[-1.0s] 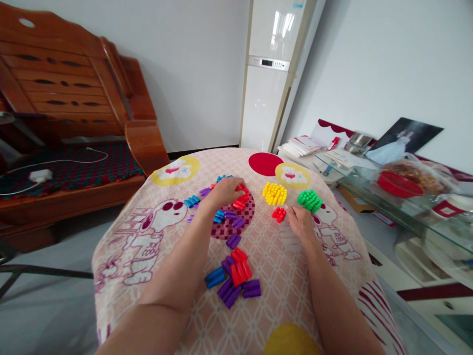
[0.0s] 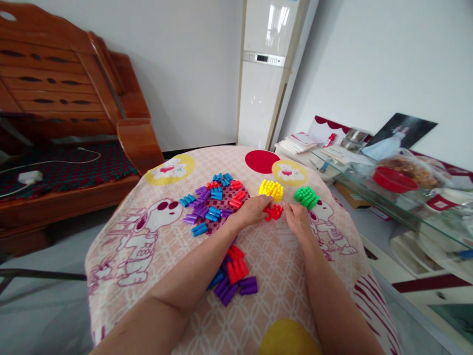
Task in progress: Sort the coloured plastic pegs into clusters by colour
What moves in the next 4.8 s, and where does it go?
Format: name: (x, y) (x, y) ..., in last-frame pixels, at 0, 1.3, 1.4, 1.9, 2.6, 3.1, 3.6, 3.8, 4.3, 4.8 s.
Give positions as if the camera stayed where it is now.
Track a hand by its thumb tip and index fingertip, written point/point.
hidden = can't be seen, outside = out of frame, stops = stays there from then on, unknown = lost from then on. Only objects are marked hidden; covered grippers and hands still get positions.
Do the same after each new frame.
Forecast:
red plastic peg: (237, 270) (234, 266) (235, 248) (245, 222) (243, 227) (245, 225) (287, 216) (284, 218) stops
red plastic peg: (236, 184) (236, 184) (236, 184) (236, 184) (236, 190) (247, 190) (256, 200) (259, 202) (263, 207) (264, 207)
left hand: (265, 213)/(270, 210) (239, 174)/(242, 173) (240, 174)/(242, 173) (234, 182)/(239, 175) (236, 196)/(238, 191) (251, 196)/(252, 191) (255, 201)/(261, 198) (255, 205)/(265, 201) (258, 209)/(270, 204) (261, 211)/(269, 203)
right hand: (283, 203)/(288, 217) (236, 276)/(229, 259) (234, 259)/(232, 245) (247, 226)/(246, 219) (245, 231)/(249, 234) (252, 225)/(252, 228) (294, 217)/(287, 217) (292, 219)/(284, 214) (286, 221)/(280, 215) (284, 221)/(279, 216)

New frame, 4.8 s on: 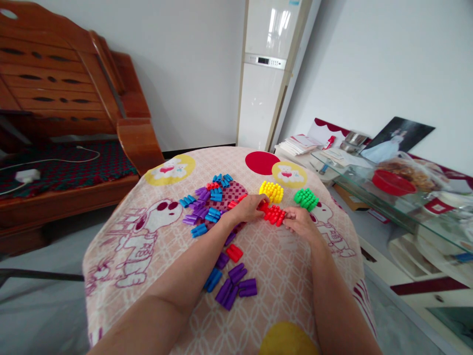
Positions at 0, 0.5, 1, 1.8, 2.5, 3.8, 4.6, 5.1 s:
red plastic peg: (212, 186) (212, 186) (212, 186) (212, 186) hidden (256, 212) (263, 213) (263, 214)
left hand: (261, 212)/(269, 204) (257, 206)/(264, 201) (254, 209)/(263, 205) (263, 207)/(264, 208) (222, 184)/(222, 181) (250, 212)/(261, 207) (255, 209)/(262, 205) (239, 196)/(240, 194)

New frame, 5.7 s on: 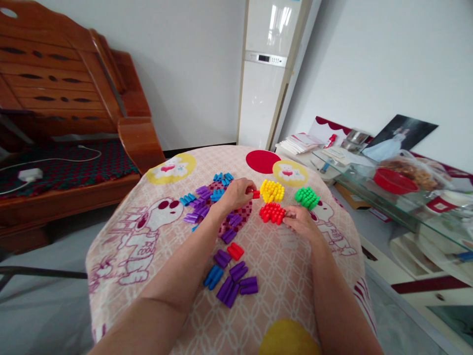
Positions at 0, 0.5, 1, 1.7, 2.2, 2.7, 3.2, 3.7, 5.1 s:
red plastic peg: (235, 251) (235, 251) (235, 251) (235, 251) (235, 251) (235, 251) (235, 251) (234, 250) (280, 217)
red plastic peg: (255, 194) (280, 216) (278, 213) (278, 212) (278, 212) hidden hidden hidden hidden
red plastic peg: (234, 205) (234, 205) (234, 205) (237, 205) (248, 208) (264, 215) (264, 218) hidden hidden
left hand: (250, 194)/(254, 193) (277, 216)/(282, 218) (273, 212)/(277, 212) (232, 206)/(235, 202) (244, 208)/(244, 208) (257, 218)/(259, 219) (242, 195)/(243, 195) (220, 171)/(220, 169) (208, 176)/(210, 175)
right hand: (284, 221)/(278, 217) (284, 220)/(278, 215) (284, 220)/(277, 215) (284, 220)/(278, 216) (284, 221)/(278, 216) (284, 220)/(277, 215) (288, 215)/(283, 205) (232, 258)/(233, 254) (283, 208)/(288, 217)

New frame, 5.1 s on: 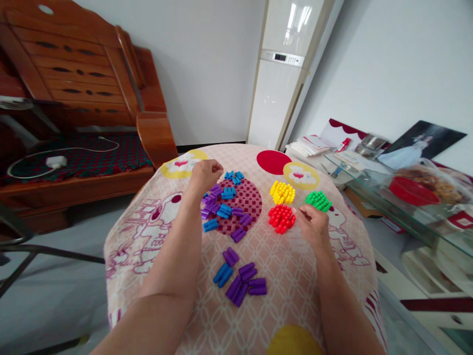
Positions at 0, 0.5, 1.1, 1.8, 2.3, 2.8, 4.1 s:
blue plastic peg: (229, 176) (229, 176) (226, 177) (294, 207) (305, 205) (348, 218) (335, 220)
left hand: (221, 173)/(223, 172) (211, 188)/(212, 182) (228, 180)/(230, 174) (290, 206)/(295, 205) (274, 192)/(278, 186) (227, 178)/(228, 174) (219, 183)/(225, 180)
right hand: (295, 211)/(299, 220) (300, 208)/(301, 217) (297, 208)/(299, 217) (292, 210)/(289, 198) (313, 204)/(309, 202) (363, 221)/(358, 217) (327, 218)/(326, 214)

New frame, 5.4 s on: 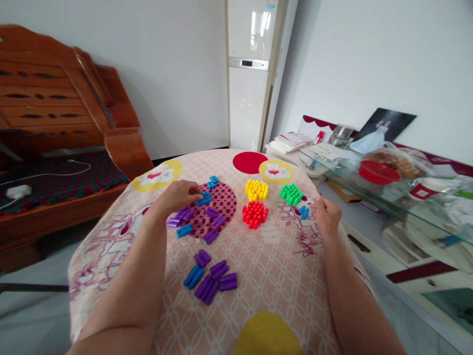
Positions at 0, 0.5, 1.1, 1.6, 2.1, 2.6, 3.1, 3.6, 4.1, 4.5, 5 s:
blue plastic peg: hidden (267, 217) (311, 219) (307, 217) (307, 217) (307, 217) (307, 217) hidden hidden hidden hidden
blue plastic peg: (203, 198) (203, 198) (203, 198) (203, 198) (203, 198) (213, 193) (261, 226) (267, 221) (300, 211) (301, 215) (300, 216)
left hand: (204, 198)/(203, 197) (267, 220)/(268, 218) (257, 212)/(259, 212) (227, 189)/(228, 187) (196, 190)/(200, 185) (210, 195)/(214, 192) (259, 222)/(262, 222) (260, 218)/(265, 216) (215, 185)/(217, 182) (168, 189)/(169, 186) (175, 195)/(173, 195)
right hand: (316, 199)/(310, 205) (269, 221)/(267, 218) (316, 213)/(317, 218) (318, 207)/(319, 214) (315, 206)/(316, 215) (317, 204)/(316, 208) (268, 224)/(263, 222) (276, 224)/(273, 222) (302, 213)/(303, 213) (304, 209)/(305, 210) (303, 209)/(303, 211)

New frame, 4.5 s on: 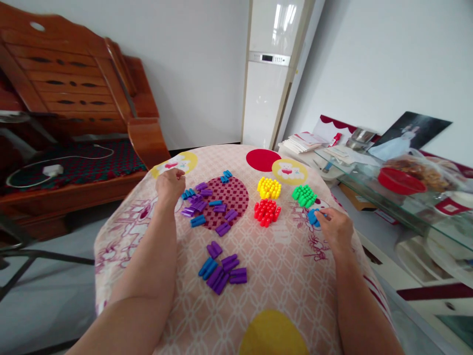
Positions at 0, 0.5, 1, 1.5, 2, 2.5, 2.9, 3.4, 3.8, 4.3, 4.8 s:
blue plastic peg: (188, 194) (190, 187) (268, 213) (284, 224) (315, 219) (314, 225) (314, 225) (314, 225) hidden hidden hidden
blue plastic peg: (208, 268) (208, 268) (208, 268) (208, 268) (208, 268) (208, 268) (213, 263) (233, 233) (277, 216) (312, 214) (311, 213)
blue plastic peg: (215, 203) (215, 203) (215, 203) (215, 203) (215, 203) (215, 203) (215, 203) (218, 201) (221, 194) (234, 188) (252, 197)
left hand: (184, 180)/(185, 177) (190, 186)/(188, 186) (264, 209)/(267, 208) (273, 220)/(276, 220) (255, 196)/(256, 193) (229, 177)/(229, 173) (225, 175)/(225, 171) (213, 204)/(218, 200) (219, 198)/(224, 196) (235, 193)/(237, 188) (251, 202)/(257, 197)
right hand: (317, 212)/(318, 213) (317, 212)/(315, 214) (291, 219)/(288, 215) (292, 227)/(290, 225) (321, 226)/(321, 223) (261, 243)/(254, 236) (212, 294)/(205, 276) (235, 254)/(229, 240) (283, 220)/(280, 218) (313, 213)/(311, 208) (311, 213)/(310, 210)

